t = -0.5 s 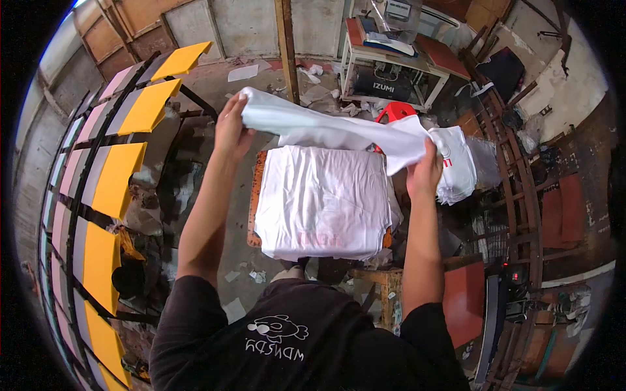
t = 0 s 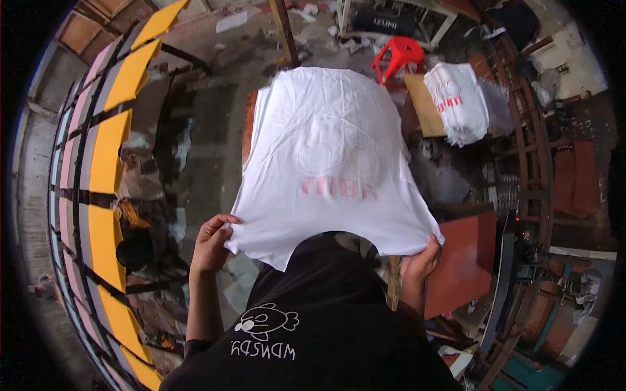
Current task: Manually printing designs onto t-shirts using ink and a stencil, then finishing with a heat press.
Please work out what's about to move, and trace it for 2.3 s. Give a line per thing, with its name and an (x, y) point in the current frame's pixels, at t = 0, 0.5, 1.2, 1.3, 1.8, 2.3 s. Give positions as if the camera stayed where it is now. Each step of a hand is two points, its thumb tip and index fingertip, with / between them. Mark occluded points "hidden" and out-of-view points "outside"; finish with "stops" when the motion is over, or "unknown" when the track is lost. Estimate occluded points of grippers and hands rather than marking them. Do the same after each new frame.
white t-shirt with red LUBY print: (331, 166) (333, 169) (334, 164) (334, 162) (335, 146) (331, 141)
left hand: (229, 230)/(234, 223) (255, 163)/(263, 160) (280, 176)/(269, 172) (278, 174)/(269, 173) (266, 140)/(270, 142) (270, 154)/(266, 161)
right hand: (434, 235)/(431, 225) (417, 185)/(404, 178) (397, 185)/(396, 194) (397, 186)/(399, 195) (412, 155)/(409, 159) (387, 155)/(392, 161)

